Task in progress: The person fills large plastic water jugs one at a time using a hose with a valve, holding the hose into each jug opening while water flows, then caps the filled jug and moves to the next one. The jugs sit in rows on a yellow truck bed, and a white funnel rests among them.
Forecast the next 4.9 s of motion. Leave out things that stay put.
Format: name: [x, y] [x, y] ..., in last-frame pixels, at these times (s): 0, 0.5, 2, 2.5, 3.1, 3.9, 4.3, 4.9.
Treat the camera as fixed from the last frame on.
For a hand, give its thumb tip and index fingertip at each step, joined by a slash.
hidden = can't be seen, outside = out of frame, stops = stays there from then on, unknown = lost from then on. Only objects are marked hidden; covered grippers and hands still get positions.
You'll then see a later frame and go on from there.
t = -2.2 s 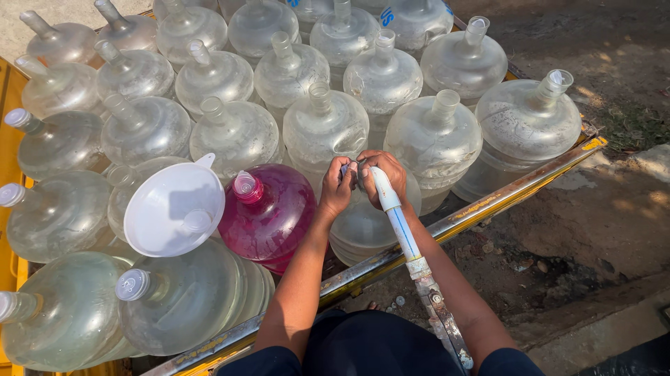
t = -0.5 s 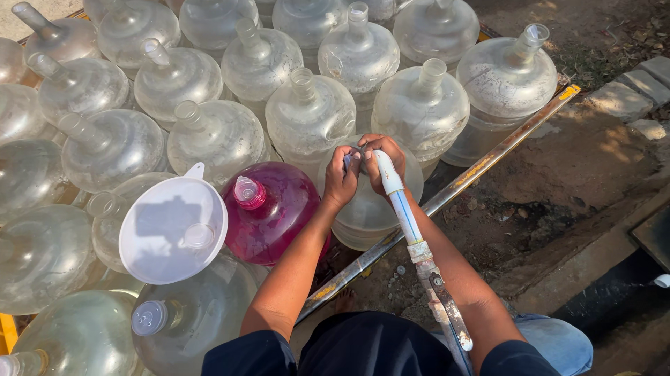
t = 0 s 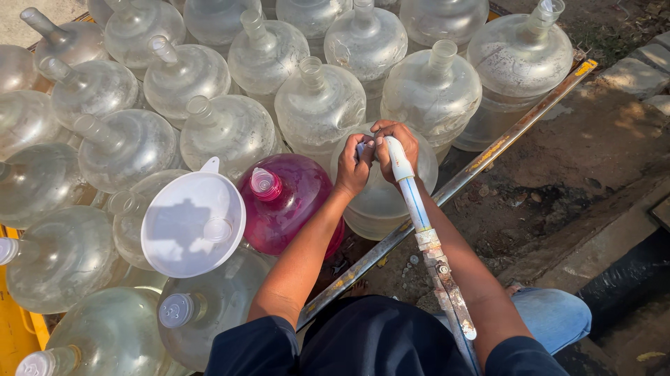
left hand: [371, 143]/[370, 141] [373, 143]/[376, 142] [375, 152]/[378, 136] stops

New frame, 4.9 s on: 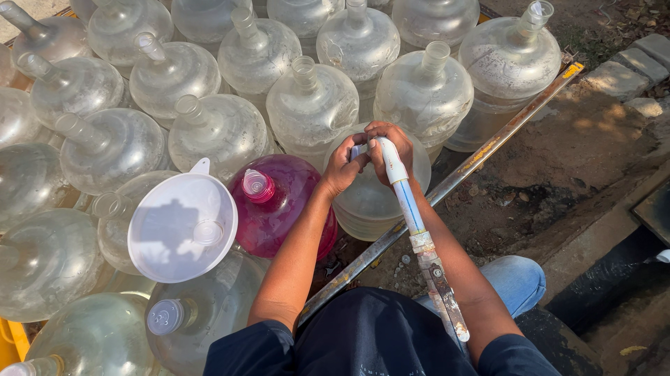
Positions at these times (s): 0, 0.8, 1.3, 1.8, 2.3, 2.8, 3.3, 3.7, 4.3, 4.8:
white hose pipe with valve: [422, 242] [421, 242] [422, 242] [421, 244] [422, 243] [421, 240] [422, 239] [432, 233] [425, 239] [424, 242]
left hand: [369, 155]/[370, 139] [369, 155]/[369, 138] [367, 155]/[369, 138] [367, 156]/[368, 139] [367, 154]/[367, 139] [373, 155]/[371, 129] [381, 158]/[378, 125] [379, 161]/[374, 131] stops
right hand: [371, 142]/[372, 136] [369, 141]/[371, 136] [370, 141]/[372, 137] [368, 141]/[371, 137] [369, 142]/[371, 133] [364, 142]/[371, 132] [375, 154]/[378, 140] [380, 151]/[381, 139] [374, 156]/[377, 144] [372, 164]/[379, 142]

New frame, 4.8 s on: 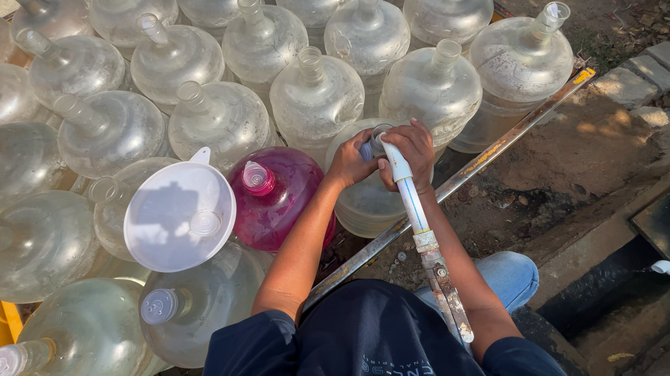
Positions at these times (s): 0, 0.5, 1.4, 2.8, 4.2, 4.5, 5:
white hose pipe with valve: [426, 242] [426, 242] [428, 242] [451, 228] [434, 235] stops
white plastic jug cap: [366, 151] [353, 157] [356, 155] [349, 142] stops
left hand: [385, 160]/[379, 130] [353, 131]/[355, 142] [347, 131]/[352, 134] [357, 133]/[355, 135] [362, 132]/[363, 131] stops

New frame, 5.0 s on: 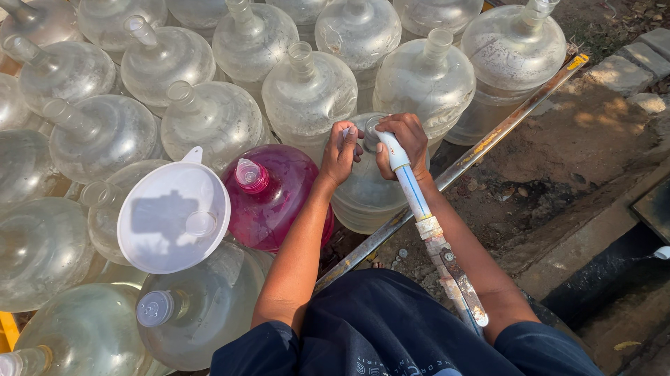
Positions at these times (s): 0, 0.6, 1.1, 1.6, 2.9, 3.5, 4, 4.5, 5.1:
white hose pipe with valve: [429, 228] [430, 229] [429, 230] [430, 229] [440, 221] [448, 223] [412, 134] [370, 114] [362, 121]
left hand: [353, 128]/[357, 129] [327, 122]/[350, 126] [326, 121]/[350, 127] [330, 122]/[351, 126] [349, 123]/[358, 123] [355, 122]/[353, 119] [401, 138]/[392, 116] [382, 113]/[393, 116] [368, 154]/[355, 139]
right hand: [379, 144]/[381, 128] [380, 147]/[382, 129] [378, 145]/[381, 128] [378, 145]/[381, 129] [384, 141]/[383, 123] [385, 135]/[387, 118] [334, 44]/[335, 19] [301, 56]/[297, 38] [301, 65]/[294, 48]

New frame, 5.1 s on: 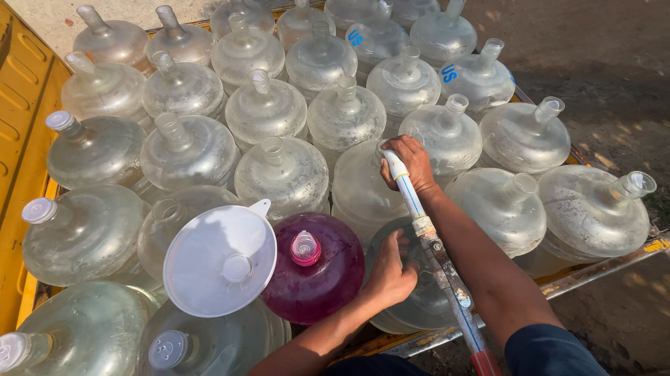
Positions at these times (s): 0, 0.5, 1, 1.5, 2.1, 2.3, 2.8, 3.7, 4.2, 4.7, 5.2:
white hose pipe with valve: [424, 228] [401, 227] [394, 235] [397, 236] [393, 238] [393, 240] stops
white plastic funnel: [220, 260] [220, 260] [220, 260] [219, 255] [203, 155] [210, 152] stops
left hand: [419, 262]/[410, 240] [431, 338]/[439, 350] [402, 341]/[385, 359] [252, 295]/[256, 275] [227, 196]/[221, 176] [293, 181]/[284, 141] [392, 157]/[397, 149] [399, 159]/[404, 149] stops
right hand: [385, 158]/[385, 143] [378, 163]/[385, 148] [374, 159]/[388, 148] [373, 156]/[384, 149] [372, 158]/[383, 149] [371, 159]/[383, 150] [373, 160]/[386, 152] [382, 164]/[391, 156] [382, 165]/[390, 156] unknown

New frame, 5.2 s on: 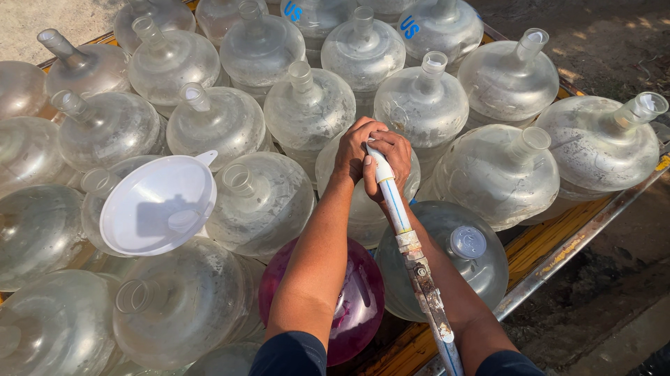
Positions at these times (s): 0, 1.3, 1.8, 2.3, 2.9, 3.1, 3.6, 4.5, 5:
white plastic jug cap: [434, 63] [434, 63] [434, 63] [434, 63] [434, 63] [434, 63] [436, 62] [388, 99] [351, 125]
left hand: [378, 141]/[385, 130] [380, 140]/[384, 129] [378, 140]/[384, 129] [377, 140]/[384, 129] [377, 139]/[382, 128] [376, 148]/[382, 125] [420, 77]/[434, 58] [387, 78]/[387, 73] [355, 127]/[351, 112]

